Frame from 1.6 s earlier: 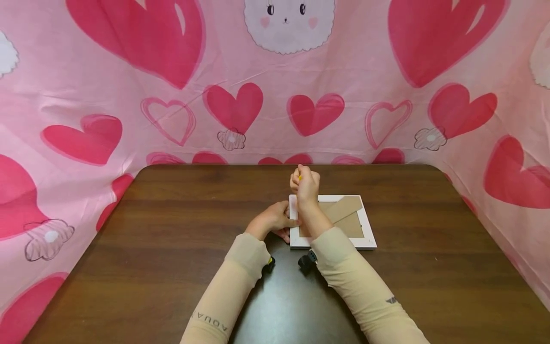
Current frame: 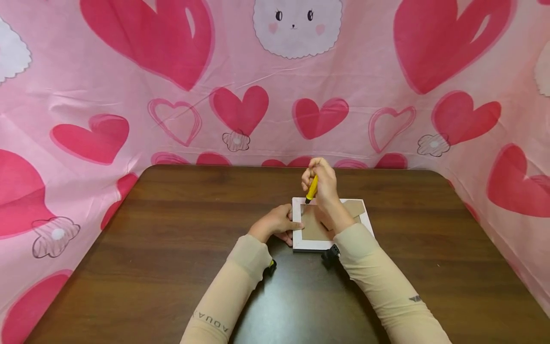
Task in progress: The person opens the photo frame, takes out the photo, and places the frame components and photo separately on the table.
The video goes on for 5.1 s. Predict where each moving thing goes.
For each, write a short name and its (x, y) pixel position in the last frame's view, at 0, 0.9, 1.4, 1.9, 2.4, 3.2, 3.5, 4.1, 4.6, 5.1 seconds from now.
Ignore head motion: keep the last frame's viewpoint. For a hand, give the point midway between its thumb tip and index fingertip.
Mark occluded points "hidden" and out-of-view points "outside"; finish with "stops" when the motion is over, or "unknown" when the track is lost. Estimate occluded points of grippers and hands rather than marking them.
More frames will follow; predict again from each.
yellow-handled screwdriver: (311, 192) (296, 192) (297, 192) (297, 192) (308, 188) (378, 182) (402, 194) (398, 192) (395, 190) hidden
left hand: (298, 226) (300, 226) (300, 227) (300, 226) (298, 227) (298, 228) (298, 227) (299, 227) (299, 228) (306, 234)
right hand: (312, 168) (293, 176) (286, 179) (296, 174) (309, 166) (371, 152) (390, 168) (396, 188) (395, 189) (363, 177)

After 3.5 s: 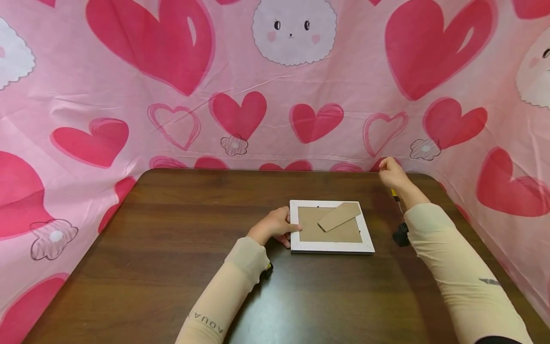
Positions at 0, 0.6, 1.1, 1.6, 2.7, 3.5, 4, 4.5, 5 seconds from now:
yellow-handled screwdriver: (395, 195) (392, 193) (389, 192) hidden (408, 205) stops
white photo frame: (330, 226) (330, 226) (330, 226) (330, 226) (329, 227) (322, 227) (314, 227) stops
brown backing board with stand: (330, 225) (330, 225) (330, 225) (330, 225) (332, 225) (327, 225) (317, 225) stops
left hand: (296, 228) (297, 229) (296, 230) (304, 235) (306, 248) (296, 240) (283, 232) (284, 229) (278, 234)
right hand: (384, 171) (390, 190) (389, 191) (358, 180) (344, 207) (342, 211) (338, 216) (335, 217) (327, 211)

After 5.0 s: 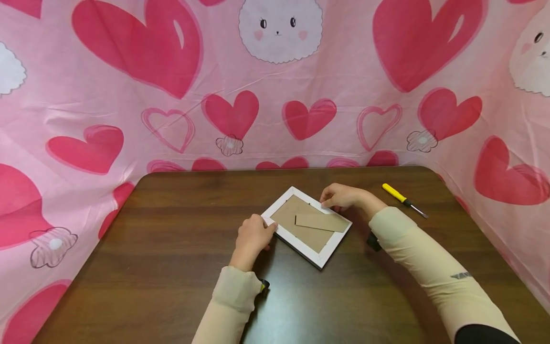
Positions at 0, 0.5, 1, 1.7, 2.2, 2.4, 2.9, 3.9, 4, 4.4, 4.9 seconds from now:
white photo frame: (306, 224) (306, 224) (305, 225) (301, 227) (297, 231) (294, 232) (284, 232) (277, 233) stops
brown backing board with stand: (306, 223) (306, 223) (305, 224) (301, 226) (296, 229) (293, 230) (284, 231) (278, 232) stops
left hand: (273, 233) (274, 232) (273, 229) (269, 222) (266, 220) (263, 219) (255, 218) (251, 229) (251, 234) (251, 240) (251, 239)
right hand: (323, 208) (324, 209) (325, 213) (325, 221) (322, 227) (320, 228) (312, 232) (306, 228) (302, 226) (277, 234) (276, 235)

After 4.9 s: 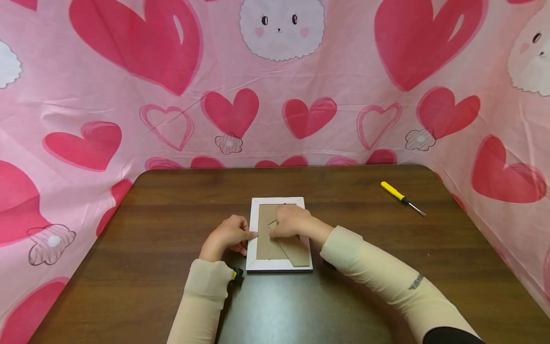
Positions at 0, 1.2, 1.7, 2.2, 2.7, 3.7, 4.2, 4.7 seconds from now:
brown backing board with stand: (279, 231) (281, 229) (284, 223) (296, 206) (325, 191) (362, 215) (374, 224) (381, 230)
right hand: (277, 234) (280, 226) (287, 218) (301, 201) (334, 185) (369, 211) (379, 220) (382, 226)

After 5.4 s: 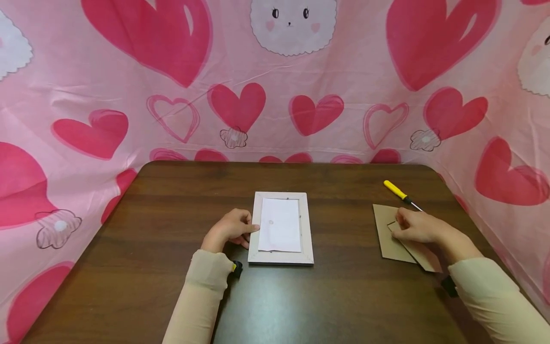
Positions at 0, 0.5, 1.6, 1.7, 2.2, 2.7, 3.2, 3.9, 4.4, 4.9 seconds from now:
right hand: (398, 231) (401, 233) (319, 209) (310, 210) (277, 214) (263, 220) (262, 222) (265, 221) (269, 220) (270, 220)

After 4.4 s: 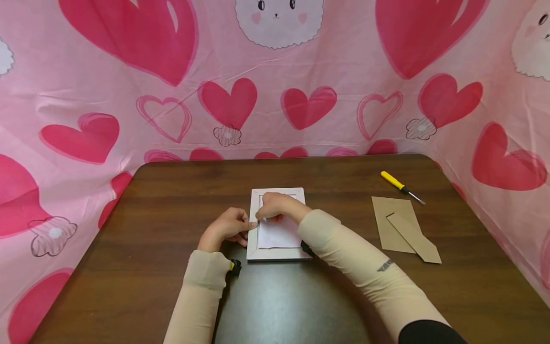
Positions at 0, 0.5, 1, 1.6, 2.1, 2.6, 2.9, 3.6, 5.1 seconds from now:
paper photo: (278, 224) (281, 224) (285, 223) (282, 219) (284, 218) (289, 216) (293, 214) (298, 209) (341, 210)
right hand: (264, 218) (265, 217) (272, 214) (280, 210) (284, 211) (289, 208) (293, 204) (302, 201) (355, 205)

